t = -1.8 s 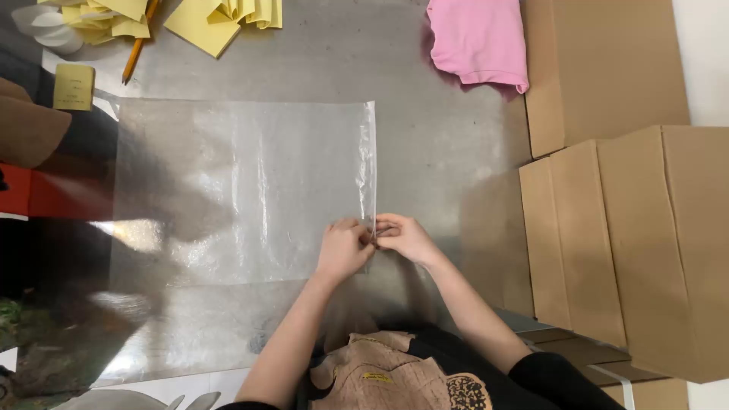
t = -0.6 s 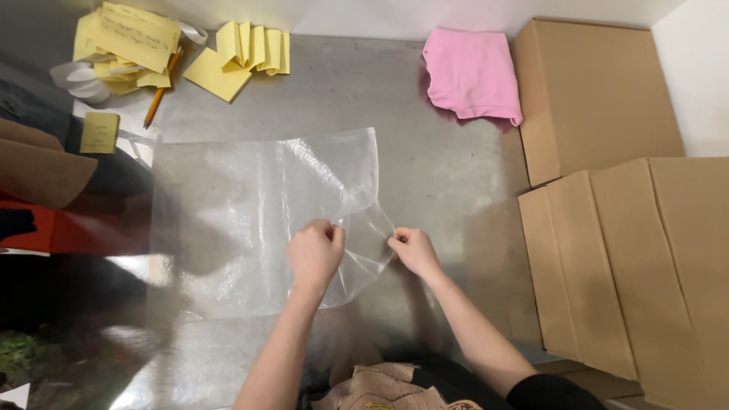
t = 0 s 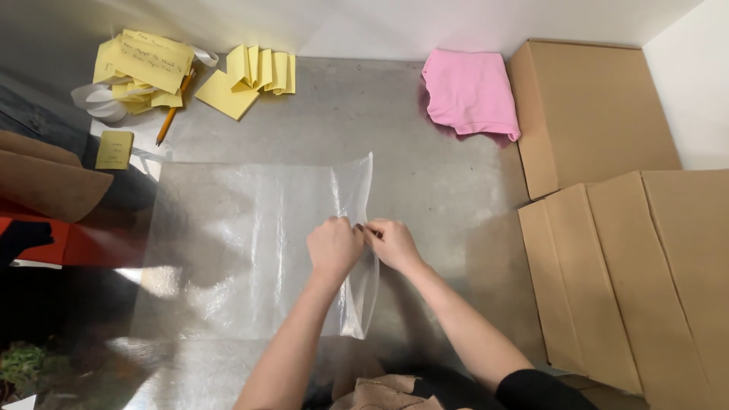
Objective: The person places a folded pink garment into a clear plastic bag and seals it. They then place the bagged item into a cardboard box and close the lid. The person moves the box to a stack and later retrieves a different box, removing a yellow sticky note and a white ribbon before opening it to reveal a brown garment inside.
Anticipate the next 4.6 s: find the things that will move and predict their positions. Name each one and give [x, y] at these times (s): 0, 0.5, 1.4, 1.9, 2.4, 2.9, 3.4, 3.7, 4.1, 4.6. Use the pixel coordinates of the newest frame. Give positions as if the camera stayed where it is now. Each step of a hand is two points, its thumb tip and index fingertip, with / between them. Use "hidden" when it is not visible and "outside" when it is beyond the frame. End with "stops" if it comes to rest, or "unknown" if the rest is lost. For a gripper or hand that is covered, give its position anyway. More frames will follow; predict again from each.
clear plastic bag: [260, 248] [285, 236] [283, 231] [304, 247] [259, 225] [257, 197] [264, 179] [264, 179] [264, 187] [261, 199]
folded pink garment: [470, 93] [470, 93] [470, 93] [470, 93] [470, 93] [470, 93] [470, 90] [466, 100] [440, 176] [442, 180]
left hand: [347, 233]/[344, 239] [315, 213]/[315, 220] [359, 216]/[358, 222] [405, 250]/[402, 259] [357, 206]/[352, 211] [346, 185]/[349, 196] [346, 178]/[346, 192] [349, 178]/[350, 193] [347, 185]/[350, 198] [352, 191]/[352, 205]
right hand: [365, 230]/[365, 239] [400, 225]/[394, 234] [372, 211]/[375, 204] [298, 274]/[252, 222] [302, 240]/[279, 204] [444, 141]/[471, 103] [443, 115]/[474, 77] [461, 119]/[468, 97] [428, 224]/[428, 195] [442, 165]/[465, 153]

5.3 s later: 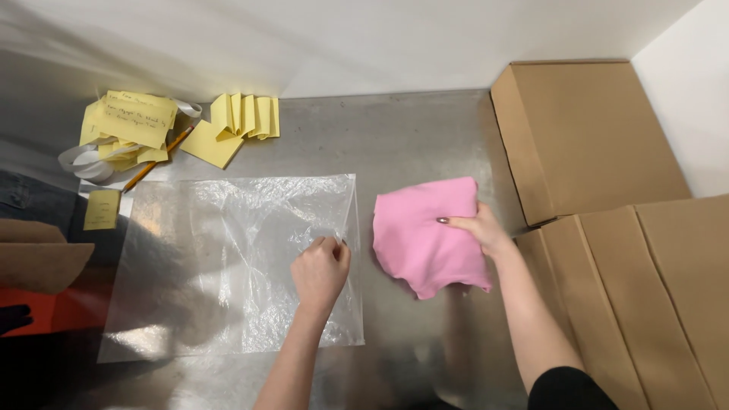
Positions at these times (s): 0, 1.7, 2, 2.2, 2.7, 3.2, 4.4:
clear plastic bag: [237, 264] [273, 241] [270, 237] [268, 232] [278, 239] [282, 238] [386, 256]
folded pink garment: [429, 236] [226, 207] [224, 206] [224, 206] [224, 206] [224, 206] [327, 231]
left hand: [336, 248]/[334, 261] [387, 258]/[379, 273] [378, 259]/[371, 270] [383, 260]/[376, 244] [365, 289]/[359, 287] [335, 337]/[339, 351] [375, 269]/[365, 236]
right hand: [436, 223]/[446, 204] [231, 181]/[223, 179] [286, 224]/[281, 214] [372, 228]/[357, 230] [389, 221]/[392, 225] [387, 237]/[390, 240] [482, 252]/[483, 259]

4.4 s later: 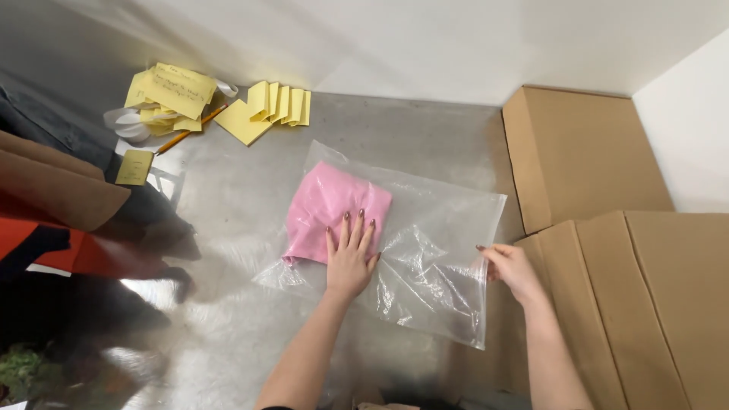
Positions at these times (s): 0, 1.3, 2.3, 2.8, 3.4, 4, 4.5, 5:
clear plastic bag: [390, 245] [338, 229] [345, 238] [341, 247] [341, 240] [337, 236] [335, 239] [335, 241]
folded pink garment: [337, 216] [339, 228] [339, 228] [339, 228] [340, 222] [338, 222] [337, 228] [338, 233]
left hand: [378, 255]/[373, 223] [305, 278]/[311, 283] [308, 300]/[321, 318] [307, 288]/[265, 275] [349, 255]/[329, 226] stops
right hand: [480, 252]/[480, 259] [400, 181]/[402, 168] [418, 193]/[430, 201] [405, 202]/[414, 193] [353, 217]/[354, 186] [352, 221]/[354, 191] [349, 222]/[351, 193] [378, 222]/[377, 194]

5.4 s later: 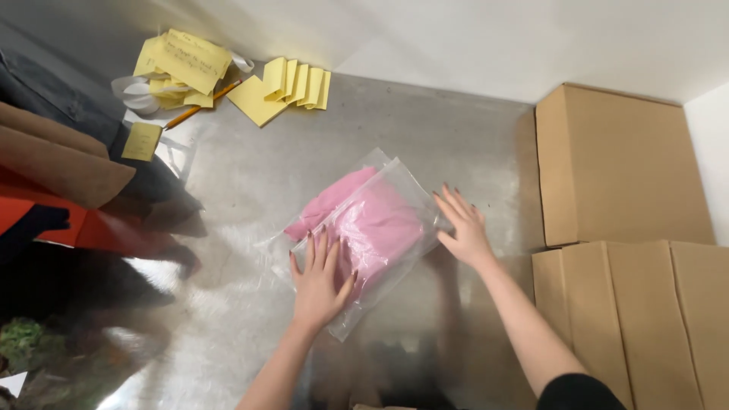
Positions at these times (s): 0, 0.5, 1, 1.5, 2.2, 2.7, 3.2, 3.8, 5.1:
clear plastic bag: [353, 237] [349, 239] [361, 234] [370, 290] [369, 286] [371, 281] [374, 290] [370, 290] [182, 242]
folded pink garment: [358, 225] [358, 225] [367, 227] [376, 293] [374, 290] [374, 288] [376, 294] [371, 292] [179, 242]
left hand: [358, 275]/[341, 240] [348, 333]/[345, 299] [300, 283]/[311, 270] [301, 232]/[295, 231] [374, 268]/[356, 237] [374, 265]/[358, 235] [316, 279]/[288, 255] [290, 284]/[291, 296] [290, 251]/[250, 224]
right hand: [437, 231]/[433, 197] [437, 244]/[427, 221] [457, 223]/[454, 226] [448, 235]/[450, 224] [385, 267]/[401, 235] [382, 265]/[399, 235] [440, 271]/[461, 255] [432, 278]/[434, 274] [373, 236]/[368, 235]

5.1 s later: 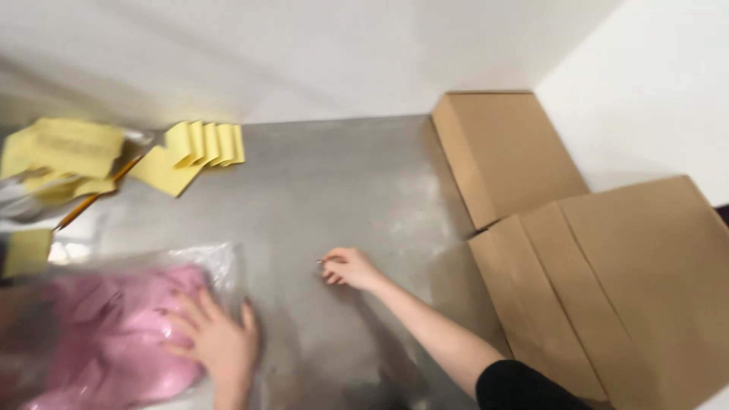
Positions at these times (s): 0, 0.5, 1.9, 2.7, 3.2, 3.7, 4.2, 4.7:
clear plastic bag: [123, 335] [129, 313] stops
folded pink garment: [120, 336] [131, 316] stops
brown cardboard box with hinged lid: [507, 155] [507, 155] [503, 141] [502, 138] [502, 137] [508, 130] [488, 130] [423, 169]
left hand: [249, 305]/[198, 290] [351, 263]/[332, 239] [349, 257]/[330, 233] [347, 254]/[330, 231] [348, 255]/[330, 232] [349, 256]/[330, 232] [350, 260]/[331, 236] [316, 243]/[329, 243]
right hand: [326, 263]/[321, 264] [442, 196]/[466, 163] [473, 181]/[459, 141] [469, 189]/[454, 160] [471, 187]/[465, 171] [475, 170]/[483, 114] [445, 166]/[461, 108] [344, 193]/[335, 175]

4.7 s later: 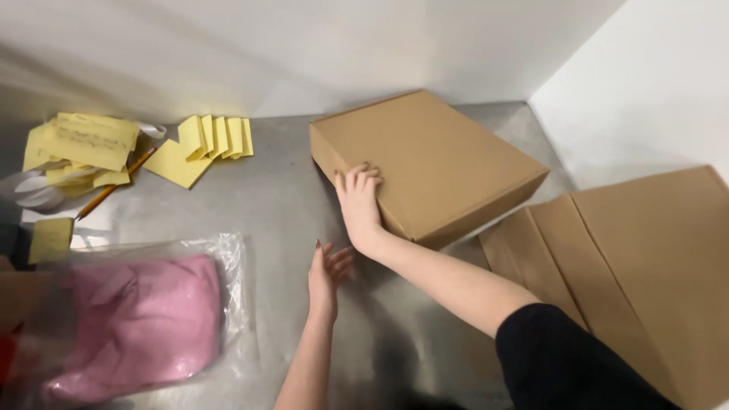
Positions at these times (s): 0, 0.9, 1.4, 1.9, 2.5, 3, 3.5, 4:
brown cardboard box with hinged lid: [426, 169] [387, 234] [373, 219] [374, 226] [394, 214] [380, 181] [379, 162] [381, 154]
left hand: [318, 244]/[332, 243] [273, 247]/[274, 250] [288, 270]/[275, 274] [310, 298]/[284, 315] [299, 223]/[244, 187] [264, 140]/[262, 140] [261, 100]/[255, 120] [284, 109]/[230, 84]
right hand: [346, 193]/[338, 175] [424, 312]/[388, 305] [418, 299]/[417, 256] [446, 298]/[440, 274] [499, 147]/[535, 110] [480, 114]/[509, 101] [477, 105]/[486, 108] [467, 109]/[499, 82]

